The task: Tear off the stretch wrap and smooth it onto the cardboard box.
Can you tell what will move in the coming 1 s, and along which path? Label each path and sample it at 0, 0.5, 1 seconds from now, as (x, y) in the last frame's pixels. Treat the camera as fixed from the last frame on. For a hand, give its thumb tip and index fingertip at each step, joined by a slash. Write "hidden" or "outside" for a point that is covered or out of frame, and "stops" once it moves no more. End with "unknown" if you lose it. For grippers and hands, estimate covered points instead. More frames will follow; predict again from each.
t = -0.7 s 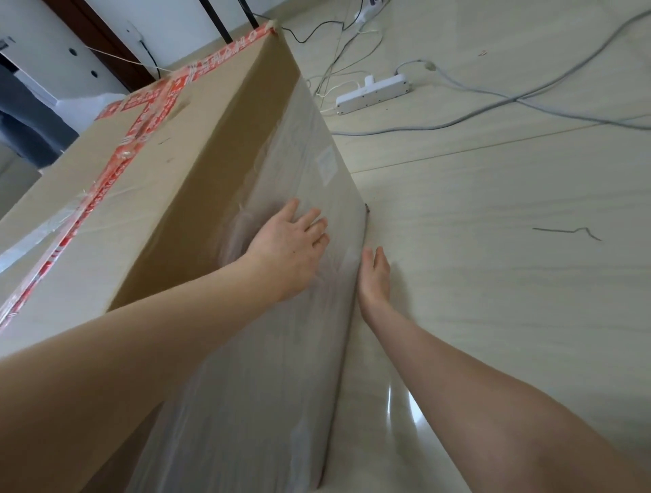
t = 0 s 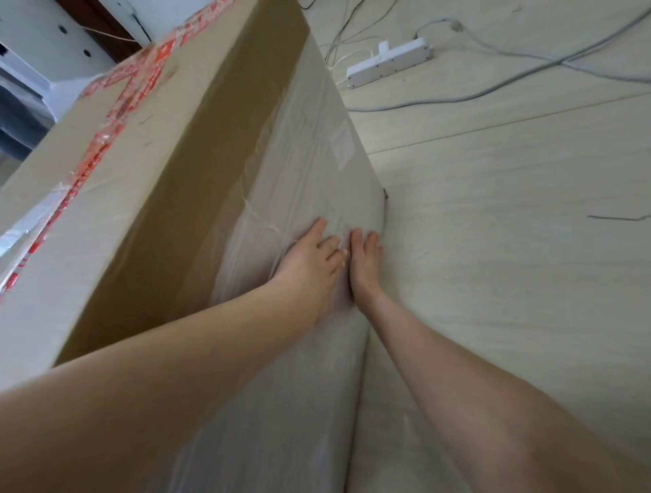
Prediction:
left hand: (336, 294)/(349, 254) (335, 260)/(343, 210) (326, 221)/(330, 161)
right hand: (356, 232)/(369, 234) (378, 200)/(390, 204) (362, 233)/(377, 232)

